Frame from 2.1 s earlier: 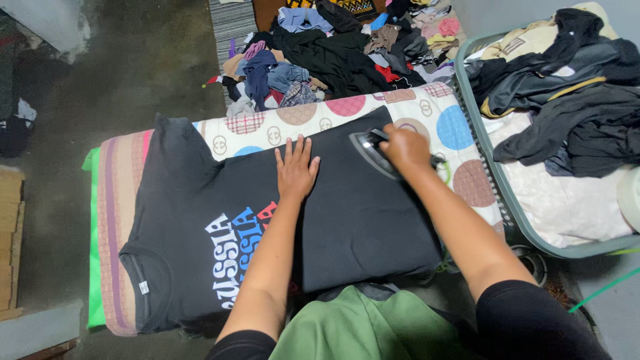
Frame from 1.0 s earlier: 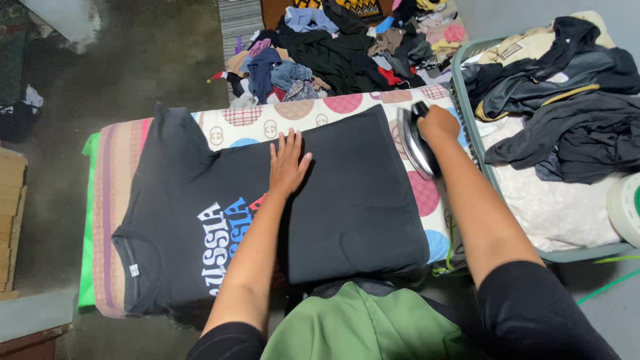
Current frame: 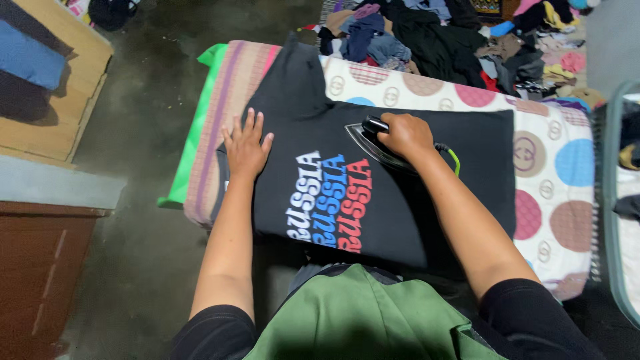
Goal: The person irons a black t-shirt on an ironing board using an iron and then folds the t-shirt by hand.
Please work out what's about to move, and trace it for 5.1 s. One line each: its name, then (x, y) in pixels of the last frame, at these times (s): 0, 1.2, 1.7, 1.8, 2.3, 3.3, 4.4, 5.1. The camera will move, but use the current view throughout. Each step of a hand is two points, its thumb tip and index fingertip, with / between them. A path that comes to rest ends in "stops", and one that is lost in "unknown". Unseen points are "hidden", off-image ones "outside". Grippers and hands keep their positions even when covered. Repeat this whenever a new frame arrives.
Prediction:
black and silver iron with green cord: (385, 143) (270, 125) (261, 135) (263, 150) (355, 156) (398, 161) (317, 150) (435, 149)
left hand: (274, 135)/(262, 113) (225, 136)/(222, 130) (225, 137)/(222, 130) (225, 137)/(221, 129) (274, 132)/(262, 110) (281, 160)/(272, 139) (250, 155)/(241, 135) (342, 146)/(337, 122)
right hand: (381, 136)/(385, 127) (264, 112)/(270, 104) (254, 123)/(261, 117) (257, 137)/(264, 130) (357, 147)/(365, 137) (397, 153)/(402, 145) (313, 147)/(312, 135) (439, 140)/(445, 132)

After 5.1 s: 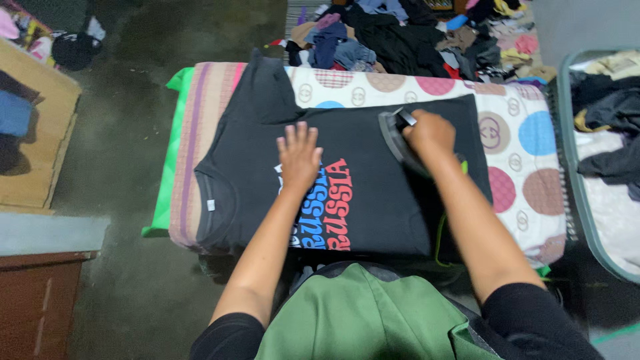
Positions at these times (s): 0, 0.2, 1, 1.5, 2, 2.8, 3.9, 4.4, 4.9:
black and silver iron with green cord: (406, 140) (389, 185) (533, 195) (491, 204) (483, 153) (577, 145) (575, 144) (564, 150) (564, 150)
left hand: (319, 150)/(310, 128) (335, 149)/(328, 127) (401, 190)/(402, 167) (388, 178)/(388, 159) (391, 177)/(389, 159) (392, 178)/(390, 160) (389, 179)/(387, 160) (385, 181)/(385, 158) (255, 150)/(239, 131)
right hand: (408, 131)/(413, 123) (387, 176)/(393, 168) (521, 180)/(533, 171) (454, 208)/(458, 197) (454, 148)/(463, 137) (566, 145)/(569, 143) (551, 165)/(583, 162) (474, 148)/(482, 143) (465, 145)/(481, 148)

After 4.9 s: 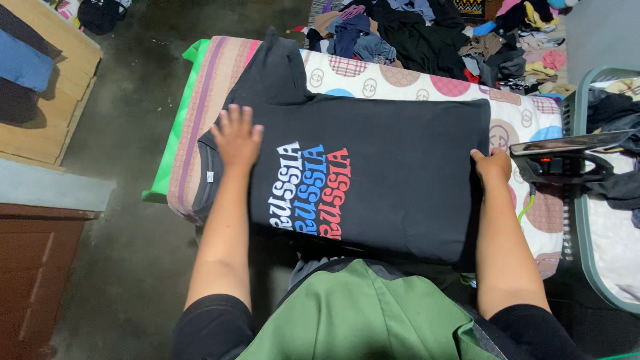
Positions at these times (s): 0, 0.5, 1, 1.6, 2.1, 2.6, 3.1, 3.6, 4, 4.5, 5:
black printed t-shirt: (345, 165) (352, 166) (346, 192) (361, 92) (368, 4) (346, 125) (346, 130) (347, 135) (343, 137) (344, 137) (349, 134)
left hand: (261, 128)/(248, 107) (229, 124)/(210, 123) (183, 140)/(188, 138) outside (97, 4)/(87, 2) (211, 168)/(208, 169) (203, 166)/(195, 179) (217, 161)/(202, 150) (358, 207)/(365, 181) (407, 209)/(421, 188) (421, 196)/(431, 173)
right hand: (472, 150)/(488, 156) (487, 146)/(492, 147) (531, 183)/(541, 182) outside (637, 92)/outside (476, 200)/(481, 195) (485, 213)/(486, 209) (475, 225)/(475, 219) (484, 213)/(492, 214) (463, 187)/(470, 175) (447, 182)/(450, 179)

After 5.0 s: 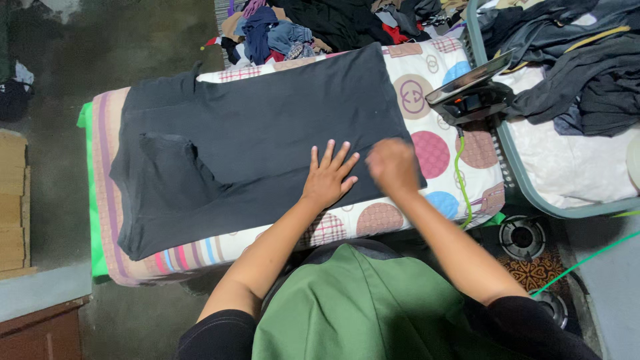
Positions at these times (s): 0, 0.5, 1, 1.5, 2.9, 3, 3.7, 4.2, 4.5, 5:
left hand: (355, 180)/(357, 154) (369, 178)/(371, 154) (325, 180)/(316, 154) (160, 220)/(131, 211) (157, 180)/(151, 165) (174, 192)/(162, 171) (161, 181)/(140, 165) (117, 153)/(109, 150) (157, 167)/(150, 151) (154, 172)/(128, 147)
right hand: (372, 159)/(374, 155) (376, 166)/(380, 140) (377, 164)/(381, 140) (260, 158)/(260, 149) (150, 141)/(159, 134) (145, 139)/(156, 136) (154, 139)/(155, 135) (146, 188)/(139, 160) (176, 148)/(171, 140) (188, 152)/(202, 145)

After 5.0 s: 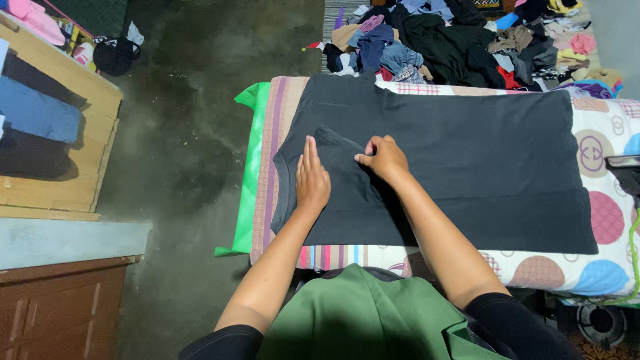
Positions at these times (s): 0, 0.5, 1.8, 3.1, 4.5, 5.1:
left hand: (319, 168)/(309, 139) (330, 162)/(315, 137) (351, 178)/(348, 153) (366, 206)/(364, 180) (332, 156)/(330, 137) (355, 183)/(342, 157)
right hand: (356, 157)/(371, 153) (365, 154)/(378, 149) (364, 179)/(378, 181) (369, 163)/(382, 146) (341, 168)/(340, 154) (334, 140)/(344, 137)

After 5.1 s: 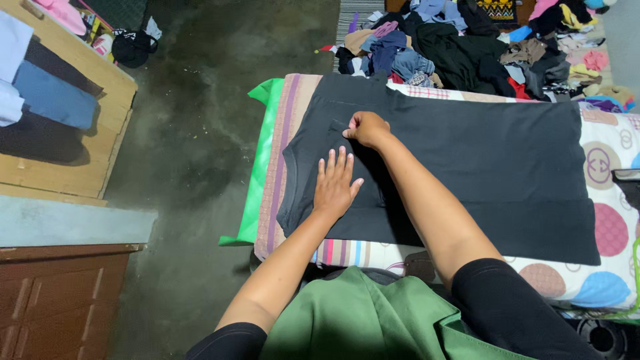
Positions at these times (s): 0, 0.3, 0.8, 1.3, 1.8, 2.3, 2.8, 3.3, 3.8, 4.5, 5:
black and silver iron with green cord: (629, 186) (629, 186) (629, 186) (629, 186) outside (539, 159) (362, 163) (352, 166) (367, 155) (354, 154) (357, 141)
left hand: (361, 179)/(349, 153) (347, 162)/(341, 139) (340, 144)/(338, 119) (370, 171)/(370, 148) (402, 181)/(389, 159) (308, 195)/(300, 183) (294, 199)/(288, 187) (294, 210)/(275, 194) (337, 214)/(319, 186) (331, 195)/(313, 174) (344, 190)/(323, 166)
right hand: (342, 137)/(353, 134) (349, 132)/(353, 129) (363, 153)/(372, 129) (624, 215)/outside outside (578, 166)/(591, 150) (368, 167)/(363, 154) (342, 173)/(335, 162) (362, 156)/(360, 147) (349, 155)/(352, 145) (354, 140)/(360, 130)

